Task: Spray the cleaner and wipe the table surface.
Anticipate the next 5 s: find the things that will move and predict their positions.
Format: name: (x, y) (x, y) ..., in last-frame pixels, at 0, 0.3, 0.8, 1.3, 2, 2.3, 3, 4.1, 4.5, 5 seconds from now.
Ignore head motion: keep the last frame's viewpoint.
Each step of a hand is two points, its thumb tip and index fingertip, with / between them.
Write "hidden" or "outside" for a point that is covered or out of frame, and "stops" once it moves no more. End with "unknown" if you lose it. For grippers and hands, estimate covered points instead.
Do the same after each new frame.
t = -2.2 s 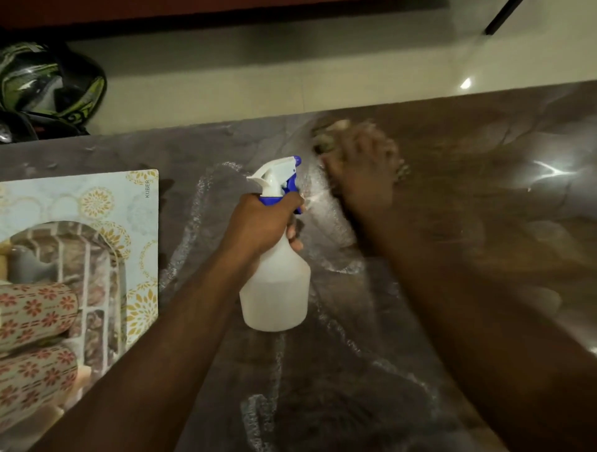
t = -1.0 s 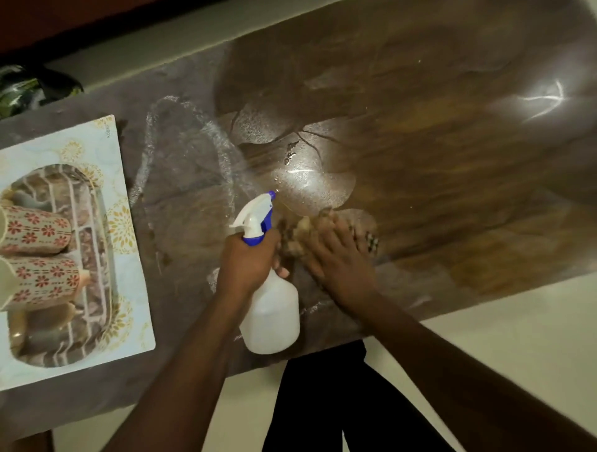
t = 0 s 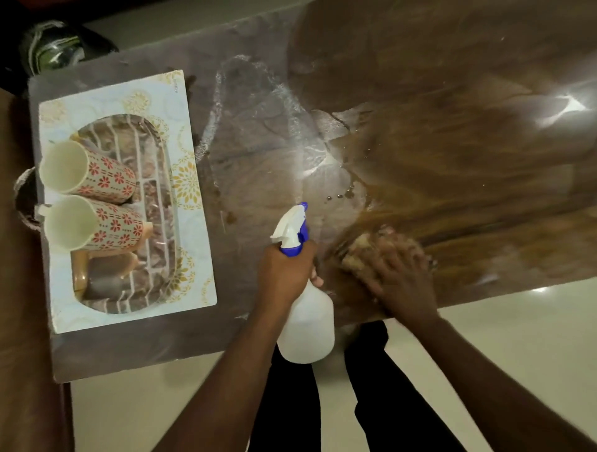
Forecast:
white spray bottle with blue nozzle: (301, 291) (280, 264) (239, 228) (247, 177) (232, 119) (227, 118) (206, 133) (203, 200) (203, 226) (209, 287)
checkered cleaning cloth: (382, 258) (324, 213) (294, 202) (320, 131) (269, 90) (269, 42) (223, 68) (249, 151) (252, 192) (276, 246)
left hand: (307, 243)/(311, 257) (287, 218)/(288, 228) (256, 179)/(254, 197) (249, 137)/(252, 146) (235, 75)/(237, 83) (224, 70)/(234, 84) (202, 89)/(210, 97) (199, 157)/(204, 165) (201, 186)/(200, 192) (213, 243)/(217, 252)
right hand: (362, 262)/(361, 235) (293, 226)/(294, 200) (286, 213)/(279, 188) (298, 140)/(299, 121) (252, 109)/(248, 88) (240, 49)/(246, 34) (204, 78)/(199, 61) (227, 169)/(223, 154) (234, 216)/(225, 198) (257, 257)/(254, 232)

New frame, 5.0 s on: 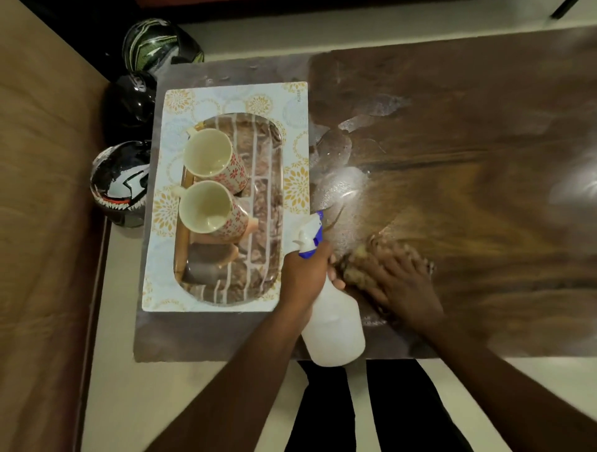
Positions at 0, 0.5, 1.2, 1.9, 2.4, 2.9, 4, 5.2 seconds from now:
white spray bottle with blue nozzle: (326, 298) (335, 367) (347, 426) (313, 389) (322, 284) (332, 139) (402, 140) outside
checkered cleaning cloth: (384, 268) (407, 310) (406, 371) (355, 341) (378, 256) (365, 104) (453, 167) outside
left hand: (333, 254)/(339, 265) (343, 313)/(349, 323) (350, 371)/(355, 381) (329, 339)/(327, 352) (335, 239)/(339, 245) (329, 119)/(335, 121) (407, 122)/(359, 99) outside
right hand: (363, 276)/(359, 250) (375, 297)/(379, 272) (374, 350)/(366, 322) (327, 339)/(323, 311) (356, 251)/(357, 220) (337, 129)/(334, 116) (416, 182)/(410, 172) outside

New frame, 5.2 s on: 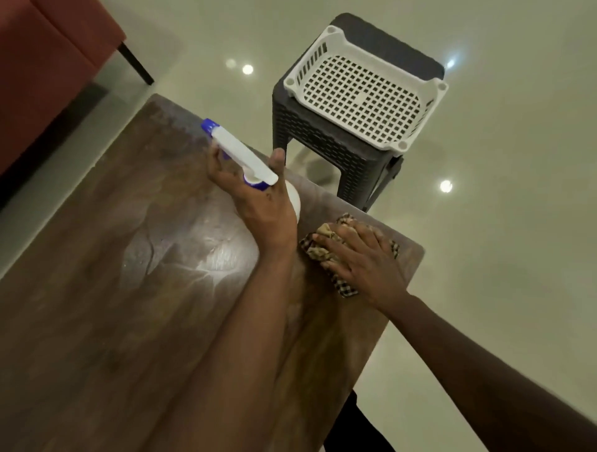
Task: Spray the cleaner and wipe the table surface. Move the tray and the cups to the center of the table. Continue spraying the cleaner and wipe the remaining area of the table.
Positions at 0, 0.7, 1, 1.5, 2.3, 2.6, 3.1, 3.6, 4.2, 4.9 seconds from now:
white spray bottle with blue nozzle: (266, 186) (277, 202) stops
light blue patterned placemat: outside outside outside outside outside outside outside outside (134, 381) (134, 381)
shiny steel tray: outside outside outside outside outside outside outside outside (129, 395) (129, 395)
mug with red flowers: outside outside outside outside outside outside outside outside (71, 392) (71, 392)
mug with red flowers: outside outside outside outside outside outside outside outside (101, 442) (101, 442)
left hand: (282, 150)/(219, 149) (103, 368)/(43, 356) outside outside outside outside outside outside outside (230, 263)/(189, 223)
right hand: (329, 259)/(323, 234) (165, 378)/(166, 349) outside outside outside outside outside (84, 431)/(78, 400) (117, 369)/(121, 328) (249, 325)/(258, 281)

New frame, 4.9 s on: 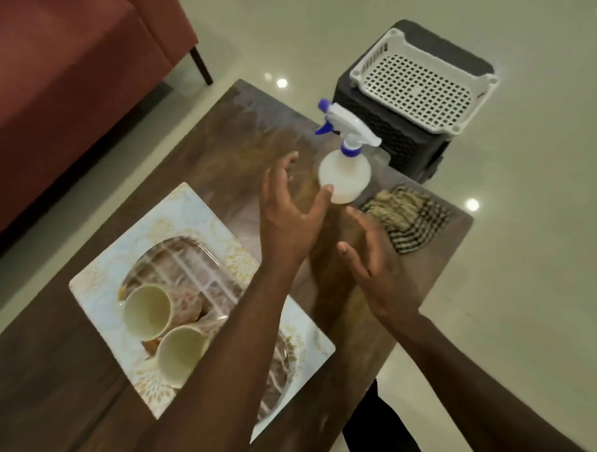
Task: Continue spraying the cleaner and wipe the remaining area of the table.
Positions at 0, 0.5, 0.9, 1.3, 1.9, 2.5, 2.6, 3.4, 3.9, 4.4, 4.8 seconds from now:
white spray bottle with blue nozzle: (348, 160) (343, 156) (339, 184) (287, 214) outside outside outside outside outside outside outside
checkered cleaning cloth: (407, 218) (403, 211) (397, 219) (356, 232) (27, 429) outside outside outside outside (5, 403) outside
left hand: (329, 189)/(297, 157) (376, 159)/(321, 128) (355, 169)/(321, 152) (293, 201)/(259, 190) outside outside outside outside outside outside outside
right hand: (340, 241)/(348, 208) (378, 232)/(388, 205) (385, 239)/(381, 213) (356, 249)/(343, 228) outside outside outside outside outside outside outside

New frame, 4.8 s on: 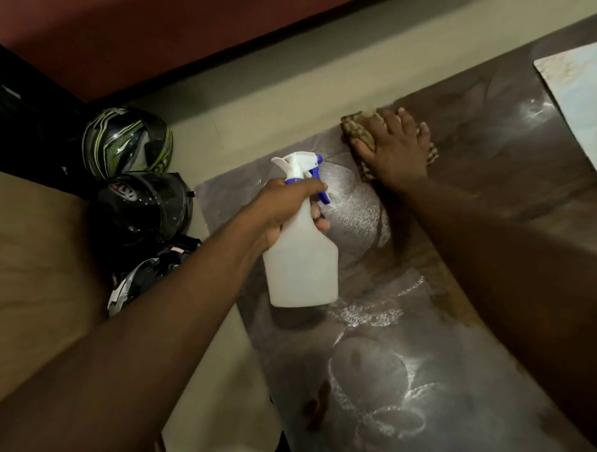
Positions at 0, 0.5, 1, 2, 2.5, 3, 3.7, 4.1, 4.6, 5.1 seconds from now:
white spray bottle with blue nozzle: (300, 237) (309, 241) (343, 308) outside outside outside outside outside (277, 409) (207, 329)
checkered cleaning cloth: (386, 143) (349, 142) (408, 211) (493, 444) outside outside (397, 431) (380, 347) (366, 259) (289, 234)
left hand: (325, 188)/(325, 196) (327, 196)/(336, 198) (363, 256)/(366, 257) outside/(474, 449) outside outside outside (304, 400)/(318, 410) (281, 317)/(289, 323) (227, 249)/(234, 255)
right hand: (361, 138)/(373, 116) (325, 160)/(328, 136) (384, 221)/(376, 193) outside/(446, 427) outside/(470, 413) outside/(377, 441) (377, 433)/(369, 389) (354, 356)/(350, 320) (338, 265)/(343, 233) (259, 250)/(265, 221)

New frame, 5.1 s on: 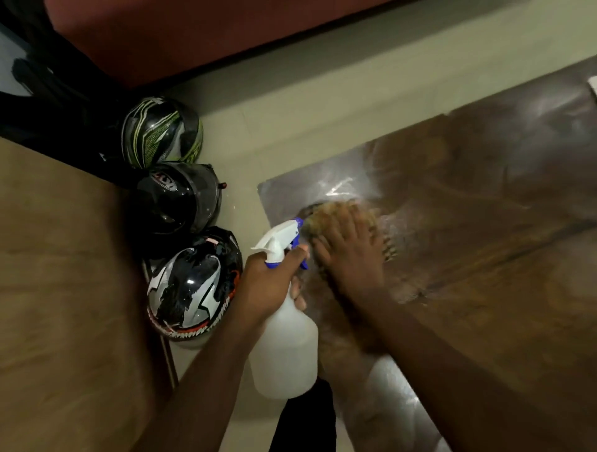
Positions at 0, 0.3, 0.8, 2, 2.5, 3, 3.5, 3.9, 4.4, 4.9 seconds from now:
white spray bottle with blue nozzle: (283, 317) (266, 283) (248, 275) (292, 311) (354, 358) (433, 433) outside outside outside hidden
checkered cleaning cloth: (347, 233) (374, 186) (308, 194) (389, 284) (426, 322) (515, 377) outside (546, 418) outside hidden
left hand: (301, 245)/(304, 251) (286, 218)/(289, 226) (265, 214)/(270, 227) (320, 247)/(322, 257) (378, 290)/(370, 286) (450, 360)/(426, 345) outside outside/(536, 441) outside unknown
right hand: (318, 246)/(323, 219) (348, 181)/(364, 162) (279, 215)/(286, 185) (363, 282)/(361, 253) (400, 334)/(395, 304) (481, 380)/(478, 351) (566, 415)/(556, 381) (522, 416)/(508, 387) outside unknown

